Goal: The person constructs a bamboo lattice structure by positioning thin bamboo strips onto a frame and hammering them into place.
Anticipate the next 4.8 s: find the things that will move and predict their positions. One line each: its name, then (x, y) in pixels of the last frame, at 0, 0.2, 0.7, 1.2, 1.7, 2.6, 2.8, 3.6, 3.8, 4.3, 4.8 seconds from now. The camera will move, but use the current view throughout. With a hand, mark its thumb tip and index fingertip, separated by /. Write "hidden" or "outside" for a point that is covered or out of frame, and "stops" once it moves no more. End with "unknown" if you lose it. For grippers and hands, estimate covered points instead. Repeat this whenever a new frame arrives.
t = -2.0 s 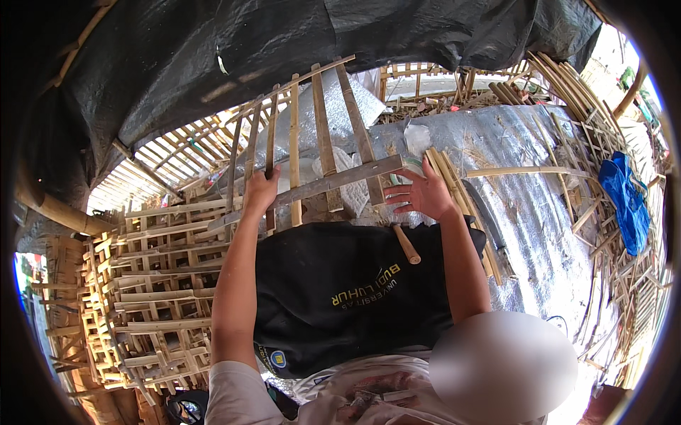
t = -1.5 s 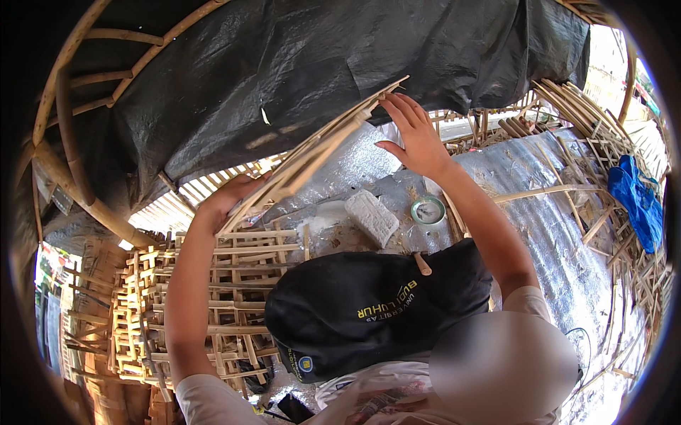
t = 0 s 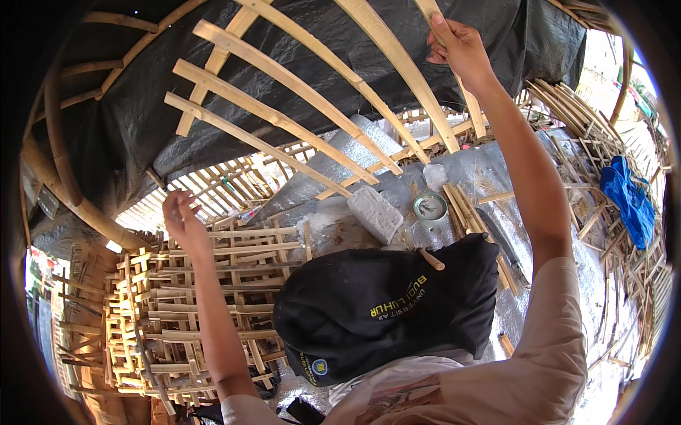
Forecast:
bamboo slat frame: (340, 96) (323, 127) (353, 178) (366, 225) (369, 228) (363, 216) (361, 214) (356, 214) (361, 208) (347, 208) (362, 209)
black cloth with yellow lettering: (383, 306) (383, 306) (383, 306) (383, 306) (383, 306) (383, 306) (383, 306) (391, 312) (394, 311) (378, 340) (384, 322)
left hand: (181, 198)/(182, 191) (235, 182)/(239, 179) (265, 185)/(285, 197) (296, 214)/(307, 227) (305, 219)/(310, 231) (302, 206)/(304, 222) (299, 210)/(302, 225) (309, 321)/(299, 323) (314, 322)/(306, 329) (292, 399)/(279, 410) (301, 345)/(289, 349)
right hand: (429, 18)/(429, 45) (429, 24)/(425, 53) (421, 113)/(416, 131) (417, 183)/(413, 198) (416, 187)/(428, 191) (416, 226)/(424, 217) (414, 225)/(424, 216) (413, 222)/(414, 218) (412, 218)/(412, 215) (399, 213)/(401, 209) (417, 225)/(420, 217)

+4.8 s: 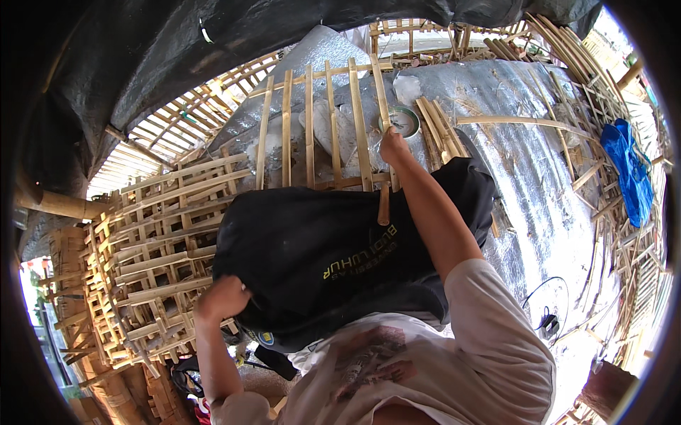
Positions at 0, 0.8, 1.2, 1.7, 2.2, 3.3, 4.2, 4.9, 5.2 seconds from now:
left hand: (250, 291)/(240, 294) (248, 292)/(225, 292) (226, 342)/(224, 339) (255, 336)/(250, 329) (322, 169)/(312, 167) (321, 179)/(309, 162) (319, 180)/(306, 169) (312, 182)/(301, 176) (313, 175)/(296, 161)

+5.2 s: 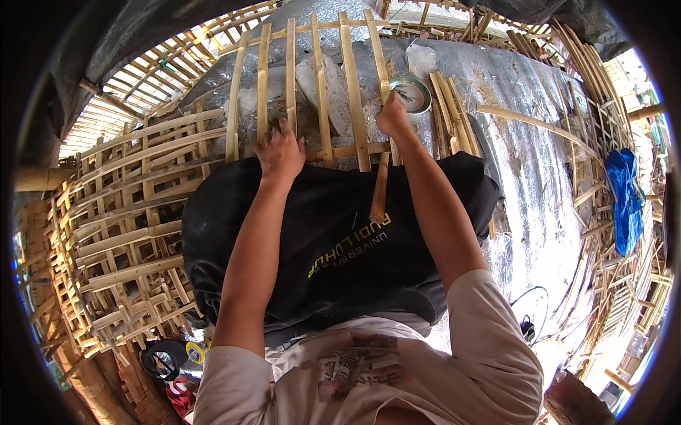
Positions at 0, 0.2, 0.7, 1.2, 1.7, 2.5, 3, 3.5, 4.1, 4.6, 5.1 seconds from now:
thin bamboo strip: hidden hidden hidden hidden hidden hidden hidden (465, 118) (470, 104) (470, 84) (464, 136)
left hand: (301, 140)/(282, 122) (303, 141)/(279, 115) (308, 141)/(283, 110) (312, 143)/(288, 111) (313, 143)/(291, 113) (307, 143)/(287, 116) (308, 143)/(288, 115) (312, 145)/(292, 118) stops
right hand: (382, 113)/(391, 98) (382, 113)/(391, 99) (382, 112)/(391, 99) (374, 101)/(397, 95) (448, 107)/(459, 102) (481, 185)/(481, 177) (480, 184)/(481, 176) (493, 185)/(493, 180) (499, 174)/(502, 170) (506, 159)/(509, 155) (498, 200)/(499, 199)

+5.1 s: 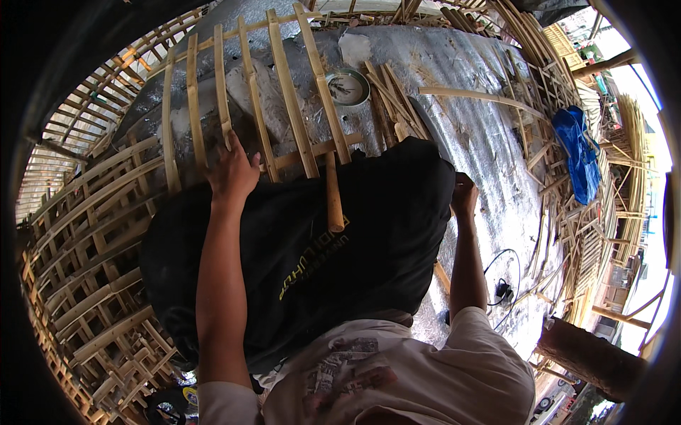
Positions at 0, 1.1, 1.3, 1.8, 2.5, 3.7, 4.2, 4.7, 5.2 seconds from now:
thin bamboo strip: hidden hidden (414, 112) (417, 113) (449, 95) (422, 100) hidden hidden hidden
right hand: (451, 177)/(452, 175) (451, 178)/(446, 179) (447, 180)/(446, 177) (456, 175)/(457, 172) (462, 170)/(461, 169) (453, 170)/(455, 170) (451, 183)/(455, 173) (423, 184)/(424, 172) (428, 179)/(428, 168)

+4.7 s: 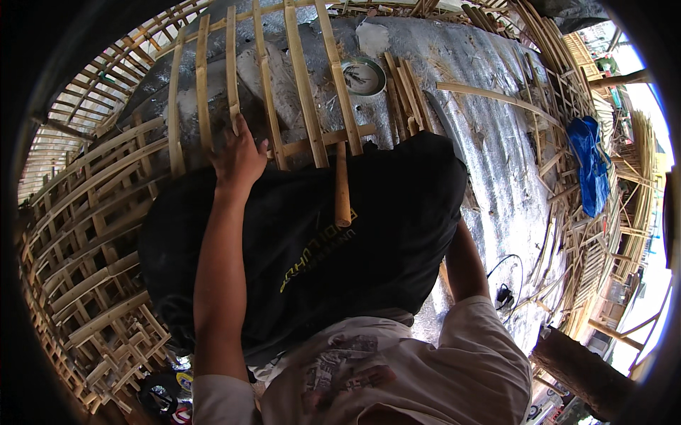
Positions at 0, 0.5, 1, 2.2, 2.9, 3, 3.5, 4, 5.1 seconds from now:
thin bamboo strip: hidden hidden (460, 123) (344, 52) (328, 68) (327, 67) (324, 71) (324, 69) (320, 74)
right hand: (434, 181)/(435, 169) (439, 177)/(440, 166) (469, 155)/(466, 150) (367, 62)/(370, 60) (351, 74)/(353, 69) (352, 74)/(355, 68) (347, 75)/(349, 70) (349, 74)/(351, 67) (344, 77)/(346, 71)

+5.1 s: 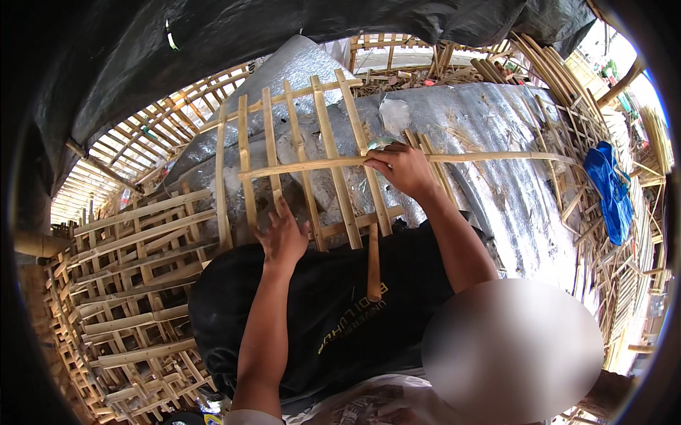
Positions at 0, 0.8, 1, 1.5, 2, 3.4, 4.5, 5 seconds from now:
thin bamboo strip: (349, 161) (353, 169) (355, 174) (355, 175) (341, 167) (295, 165) stops
right hand: (370, 164)/(372, 157) (369, 170)/(373, 167) (369, 173)/(374, 170) (369, 178)/(374, 173) (367, 174)/(361, 164) (319, 164)/(315, 160) stops

